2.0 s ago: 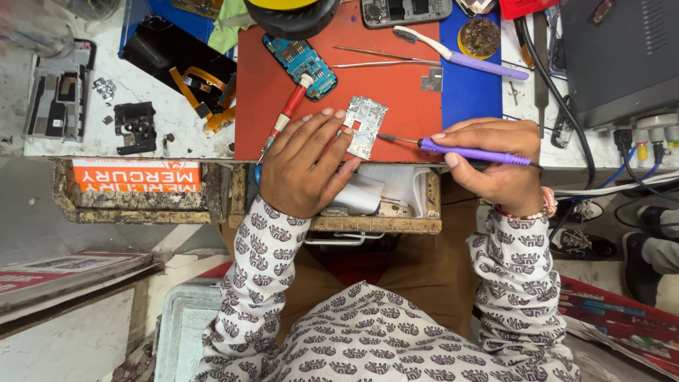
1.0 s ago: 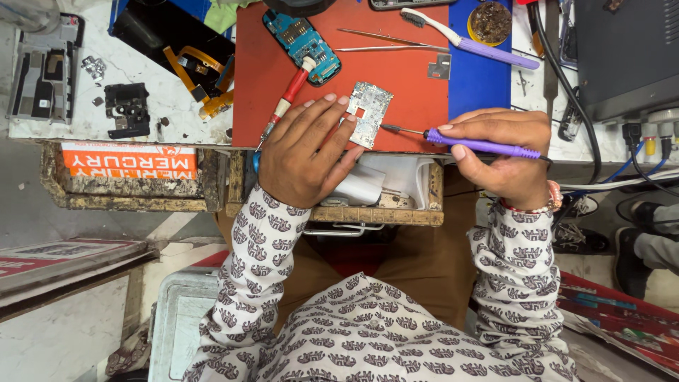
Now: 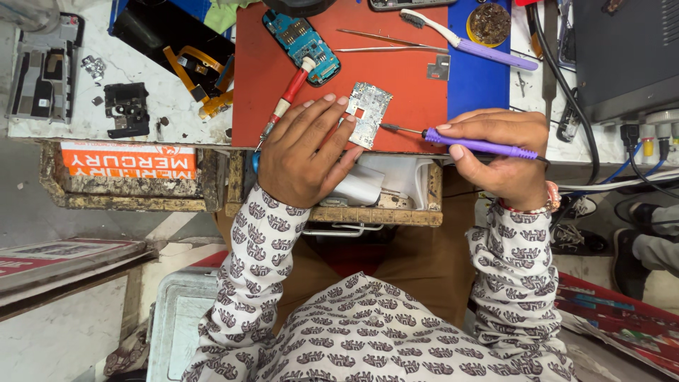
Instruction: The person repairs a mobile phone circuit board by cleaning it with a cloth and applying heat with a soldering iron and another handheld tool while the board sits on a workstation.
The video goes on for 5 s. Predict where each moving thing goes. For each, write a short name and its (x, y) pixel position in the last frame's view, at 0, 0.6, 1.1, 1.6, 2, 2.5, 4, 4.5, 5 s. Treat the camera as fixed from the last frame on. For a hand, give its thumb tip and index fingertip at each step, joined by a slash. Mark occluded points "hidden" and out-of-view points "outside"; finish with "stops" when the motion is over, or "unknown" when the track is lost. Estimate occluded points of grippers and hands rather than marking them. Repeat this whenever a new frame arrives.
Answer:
right hand: (452, 142)/(446, 128) (463, 147)/(453, 131) (459, 155)/(450, 136) (459, 157)/(451, 139) (458, 154)/(449, 136) (459, 154)/(449, 136) (452, 145)/(444, 132) stops

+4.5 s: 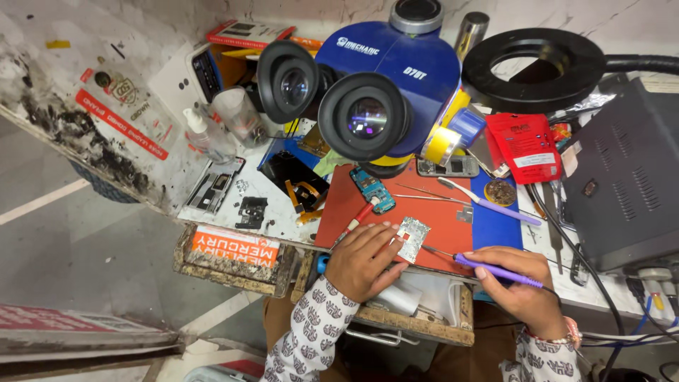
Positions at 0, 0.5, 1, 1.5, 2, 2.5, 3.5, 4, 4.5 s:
purple-handled soldering iron: (490, 270) (491, 273) (492, 273) (493, 274) (493, 274) (492, 272) (490, 273) (487, 268) (475, 241)
right hand: (478, 269)/(469, 255) (480, 271)/(472, 257) (480, 273)/(471, 258) (479, 275)/(468, 258) (478, 272)/(466, 256) (478, 270)/(466, 254) (477, 272)/(466, 255) (475, 265)/(463, 250) (456, 246)/(449, 237)

